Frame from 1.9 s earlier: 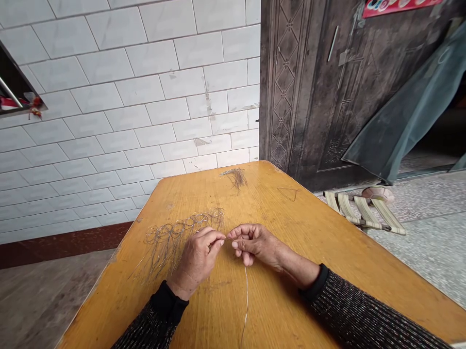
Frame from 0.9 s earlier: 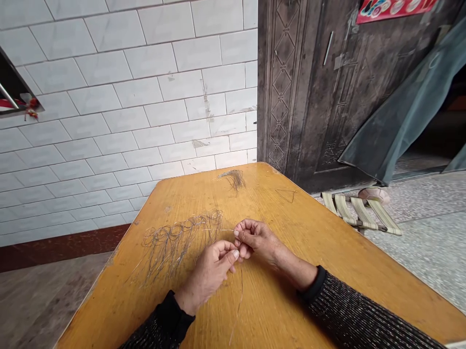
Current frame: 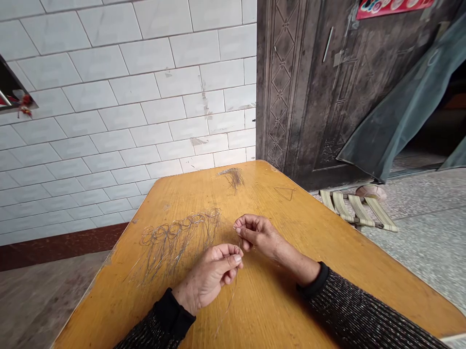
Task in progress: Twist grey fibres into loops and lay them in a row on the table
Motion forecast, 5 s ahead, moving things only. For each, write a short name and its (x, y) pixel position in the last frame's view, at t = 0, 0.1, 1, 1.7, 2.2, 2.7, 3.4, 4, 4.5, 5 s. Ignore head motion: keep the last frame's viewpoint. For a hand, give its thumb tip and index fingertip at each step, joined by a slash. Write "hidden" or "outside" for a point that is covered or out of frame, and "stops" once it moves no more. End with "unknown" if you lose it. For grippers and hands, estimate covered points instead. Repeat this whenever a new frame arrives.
thin grey fibre strand: (241, 246) (242, 246) (244, 245) (252, 242) (253, 240) (255, 240) (254, 236) (250, 241) (242, 239) (240, 236)
left hand: (244, 258)/(241, 257) (245, 260)/(242, 259) (249, 265)/(243, 268) (253, 272)/(248, 277) (253, 280)/(250, 278) (255, 282)/(251, 285) (252, 279)/(246, 281) (201, 220)/(217, 230) (213, 228)/(212, 232) (207, 225)/(207, 226)
right hand: (234, 230)/(237, 231) (235, 229)/(239, 229) (242, 223)/(244, 224) (251, 215)/(252, 217) (252, 215)/(252, 216) (254, 214)/(254, 215) (255, 213)/(255, 214) (243, 228)/(243, 230) (235, 230)/(239, 237) (234, 234)/(236, 242)

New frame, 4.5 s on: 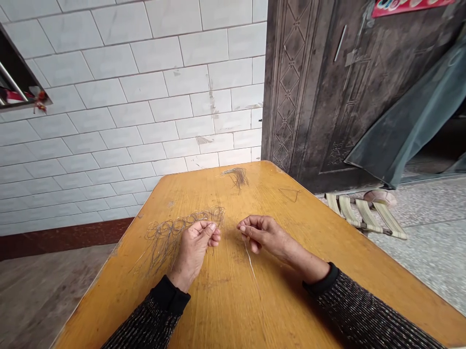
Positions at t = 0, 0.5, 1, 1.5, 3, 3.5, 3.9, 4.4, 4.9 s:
thin grey fibre strand: (245, 238) (243, 234) (236, 234) (250, 228) hidden hidden hidden hidden hidden
left hand: (217, 225)/(216, 229) (211, 222)/(211, 223) (200, 217)/(198, 217) (185, 212)/(186, 209) (231, 261)/(240, 264) (233, 265)/(241, 268) (230, 262)/(239, 265) (229, 258)/(237, 261) (220, 248)/(232, 248)
right hand: (238, 228)/(242, 235) (237, 232)/(239, 240) (236, 247)/(237, 251) (251, 226)/(251, 234) (245, 179)/(248, 186) (222, 219)/(228, 221) (225, 224)/(225, 223) (221, 219)/(224, 221) (224, 221)/(221, 216)

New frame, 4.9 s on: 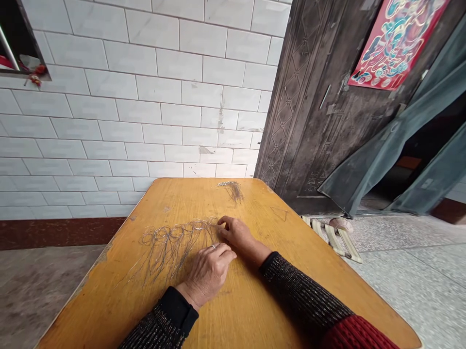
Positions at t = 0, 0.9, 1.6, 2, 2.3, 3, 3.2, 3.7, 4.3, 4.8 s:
thin grey fibre strand: (220, 233) (241, 263) (259, 272) (260, 267) (263, 264) (272, 257) (273, 253) (262, 263) (260, 260) (260, 264)
left hand: (225, 258)/(235, 259) (231, 243)/(233, 252) (236, 248)/(234, 254) (242, 255)/(242, 249) (240, 252)/(236, 251) (227, 246)/(231, 248) (225, 245)/(228, 249) (231, 248)/(232, 249) (225, 248)/(230, 252) (230, 247)/(232, 244)
right hand: (223, 232)/(219, 227) (239, 249)/(238, 250) (240, 245)/(239, 252) (246, 234)/(248, 242) (248, 232)/(249, 241) (251, 235)/(255, 241) (254, 237)/(256, 242) (246, 238)/(249, 246) (245, 243)/(249, 250) (241, 244)/(246, 251)

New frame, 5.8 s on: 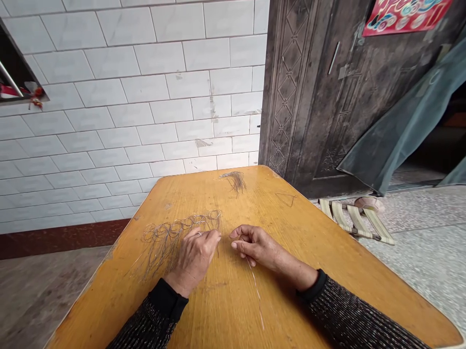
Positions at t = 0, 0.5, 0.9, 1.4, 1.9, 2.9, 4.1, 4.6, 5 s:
thin grey fibre strand: (248, 262) (244, 269) (236, 273) (233, 270) (243, 248) (242, 240) (253, 236) (258, 235) (259, 234)
left hand: (217, 239)/(218, 245) (220, 242)/(222, 244) (224, 245)/(224, 252) (225, 247)/(226, 252) (232, 258)/(236, 258) (245, 254)/(248, 261) (251, 264)/(252, 272) (256, 270)/(256, 282) (258, 270)/(258, 282)
right hand: (231, 245)/(232, 242) (226, 252)/(233, 256) (221, 256)/(232, 262) (223, 252)/(232, 257) (238, 226)/(243, 234) (238, 228)/(244, 239) (251, 218)/(257, 225) (255, 214)/(262, 221) (257, 213)/(263, 220)

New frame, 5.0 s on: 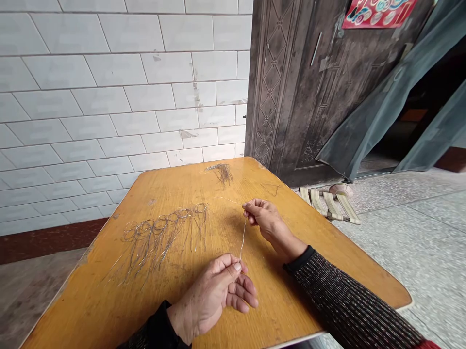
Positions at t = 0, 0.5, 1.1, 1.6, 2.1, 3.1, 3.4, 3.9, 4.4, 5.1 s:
thin grey fibre strand: (245, 225) (245, 226) (251, 214) (247, 221) (242, 234) (242, 237) (242, 239) (233, 231) (225, 242) (221, 186)
left hand: (244, 262)/(244, 273) (248, 273)/(247, 286) (253, 288)/(252, 308) (199, 225)/(196, 228) (201, 229)/(203, 228) (202, 232)/(208, 227) (201, 230)/(208, 230) (195, 225)/(197, 228) (174, 219)/(176, 221) (197, 240)/(209, 225)
right hand: (242, 205)/(248, 211) (242, 205)/(248, 211) (250, 199)/(258, 205) (240, 208)/(248, 214) (234, 222)/(239, 225) (234, 224)/(238, 225) (233, 227)/(237, 229) (226, 221)/(233, 228) (224, 244)/(224, 252) (220, 184)/(222, 190)

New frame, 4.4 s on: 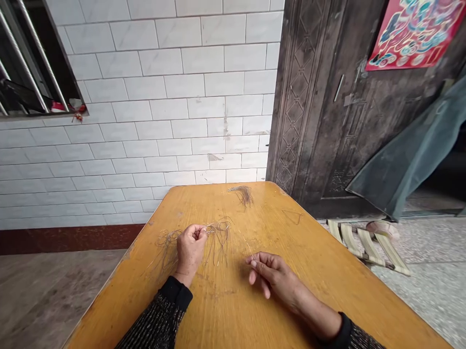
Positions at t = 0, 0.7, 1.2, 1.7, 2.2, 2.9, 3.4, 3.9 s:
thin grey fibre strand: (249, 259) (246, 207) (241, 194) hidden hidden hidden hidden hidden
thin grey fibre strand: hidden hidden hidden hidden hidden (239, 237) (252, 251) (267, 251)
left hand: (204, 230)/(205, 233) (224, 252)/(235, 240) unknown
right hand: (249, 260)/(247, 269) (245, 205)/(246, 210) (240, 191)/(240, 193) (245, 195)/(247, 197) (232, 221)/(233, 224) (237, 223)/(239, 227) (250, 227)/(252, 236) (253, 235)/(254, 237)

